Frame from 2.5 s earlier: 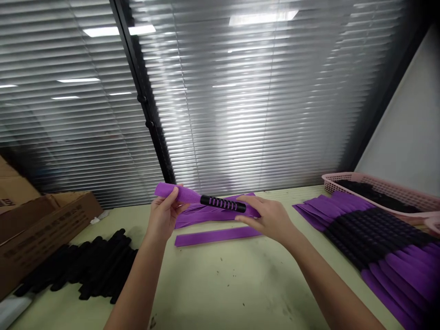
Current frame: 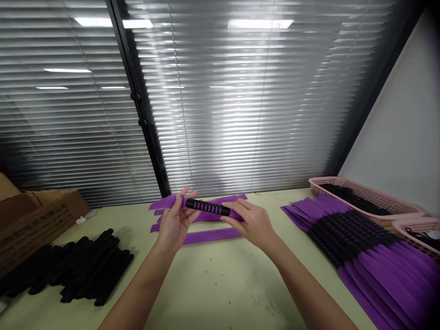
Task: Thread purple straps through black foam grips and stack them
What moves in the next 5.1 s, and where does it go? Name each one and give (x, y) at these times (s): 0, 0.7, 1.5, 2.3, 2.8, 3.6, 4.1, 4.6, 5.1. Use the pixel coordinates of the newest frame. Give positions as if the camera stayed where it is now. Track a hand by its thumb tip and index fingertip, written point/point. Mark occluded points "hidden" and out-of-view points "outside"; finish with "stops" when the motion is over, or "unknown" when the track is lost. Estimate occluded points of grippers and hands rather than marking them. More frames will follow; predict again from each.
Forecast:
purple strap with black ribbed grip: (208, 207) (216, 207) (218, 202) (214, 196) (214, 197) (216, 201) stops
left hand: (181, 196)/(187, 187) (183, 193)/(185, 185) (191, 197)/(191, 188) (183, 196)/(183, 187) (192, 199)/(182, 186) (191, 199)/(188, 190) (190, 201)/(187, 190) (189, 200)/(187, 189) (202, 206)/(189, 190)
right hand: (224, 218)/(224, 205) (231, 216)/(229, 206) (233, 206)/(232, 197) (241, 194)/(245, 198) (241, 196)/(250, 184) (235, 200)/(239, 192) (236, 200)/(240, 192) (238, 197)/(243, 188) (237, 200)/(242, 189)

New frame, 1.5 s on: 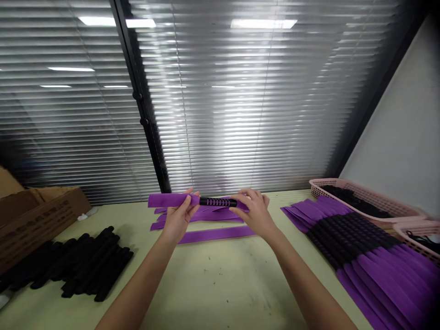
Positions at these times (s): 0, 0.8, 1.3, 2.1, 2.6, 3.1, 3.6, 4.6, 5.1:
purple strap with black ribbed grip: (218, 202) (213, 195) (214, 197) (216, 200) (216, 200) (217, 199) (219, 200) (218, 204) (233, 204)
left hand: (191, 196)/(191, 187) (183, 194)/(183, 186) (191, 198)/(182, 185) (191, 198)/(188, 189) (190, 200)/(187, 189) (189, 199)/(187, 188) (201, 205)/(189, 189) (200, 208)/(188, 192) (207, 212)/(196, 193)
right hand: (232, 206)/(232, 197) (240, 193)/(244, 198) (240, 196)/(250, 184) (234, 200)/(239, 192) (235, 200)/(240, 192) (238, 197)/(243, 187) (236, 199)/(242, 189) (262, 189)/(280, 169) (240, 211)/(236, 199)

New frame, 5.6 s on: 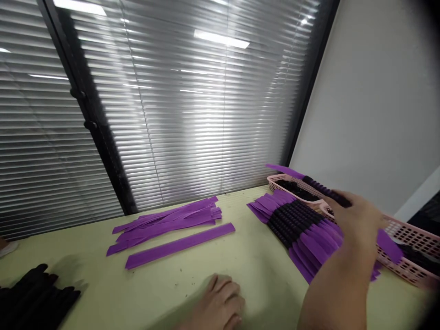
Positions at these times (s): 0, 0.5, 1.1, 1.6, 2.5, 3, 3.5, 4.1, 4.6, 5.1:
purple strap with black ribbed grip: (261, 206) (319, 203) (316, 208) (312, 206) (313, 208) (310, 206) (310, 206) hidden hidden hidden
left hand: (241, 322)/(247, 310) (242, 318)/(242, 303) (242, 317)/(244, 302) (242, 316)/(242, 301) (242, 316)/(243, 301) (239, 314)/(243, 301) (221, 288)/(228, 270) (166, 257)/(174, 239) stops

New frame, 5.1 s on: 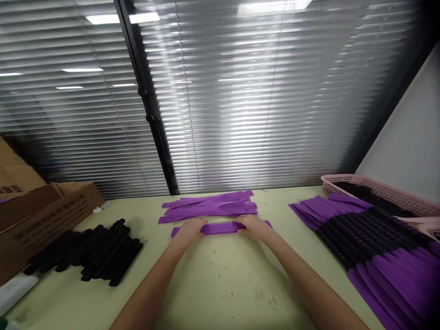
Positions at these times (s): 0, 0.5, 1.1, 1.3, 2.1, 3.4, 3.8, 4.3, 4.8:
flat purple strap: (222, 227) (221, 222) (223, 202) (223, 201) (227, 190) (223, 190) (222, 193) (224, 190) (225, 191)
left hand: (200, 234)/(209, 224) (202, 228)/(208, 217) (197, 208)/(204, 200) (189, 203)/(195, 200) (167, 195)/(169, 195) (167, 193)/(166, 197) (168, 194)/(165, 189) stops
right hand: (239, 230)/(233, 221) (239, 224)/(234, 214) (247, 206)/(241, 197) (255, 199)/(250, 197) (290, 185)/(285, 188) (283, 188)/(285, 189) (283, 189)/(283, 184) (284, 188)/(285, 184) (285, 189)/(287, 186)

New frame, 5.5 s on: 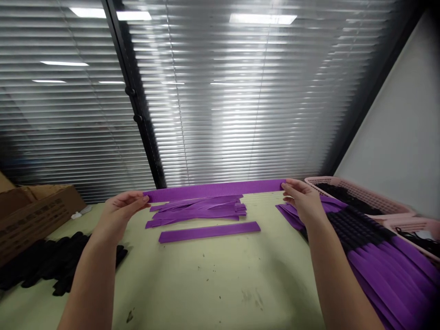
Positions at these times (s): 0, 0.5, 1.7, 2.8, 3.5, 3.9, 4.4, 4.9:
flat purple strap: (216, 189) (216, 186) (221, 190) (219, 197) (225, 199) (233, 213) (232, 251) (234, 252)
left hand: (148, 199)/(143, 195) (141, 198)/(136, 193) (152, 199)/(148, 195) (151, 201)/(146, 193) (162, 203)/(156, 189) (174, 209)/(171, 194) (196, 222)/(196, 209) (210, 223)/(203, 221)
right hand: (281, 185)/(284, 183) (291, 181)/(294, 178) (290, 181)/(292, 180) (289, 182)/(294, 179) (293, 181)/(298, 176) (297, 180)/(302, 176) (301, 177)/(305, 176) (222, 220)/(222, 217)

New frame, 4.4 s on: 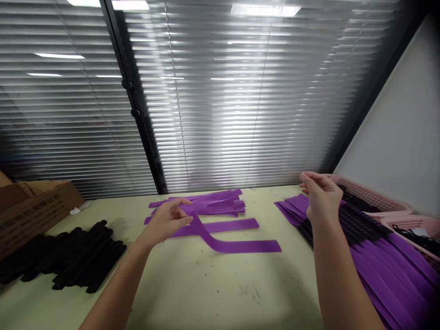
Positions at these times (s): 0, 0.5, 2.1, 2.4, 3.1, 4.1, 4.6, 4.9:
flat purple strap: (230, 247) (232, 248) (240, 250) (241, 249) (243, 249) (249, 233) (251, 231) (255, 226)
black foam grip: hidden hidden hidden hidden (100, 216) (194, 215) stops
left hand: (194, 218)/(194, 205) (209, 219)/(202, 218) unknown
right hand: (300, 174)/(304, 173) (220, 217)/(221, 214) (223, 218)/(230, 217) (224, 218)/(231, 217) (226, 215)/(232, 213) (219, 224)/(210, 210) (218, 228)/(208, 213) (217, 228)/(206, 215)

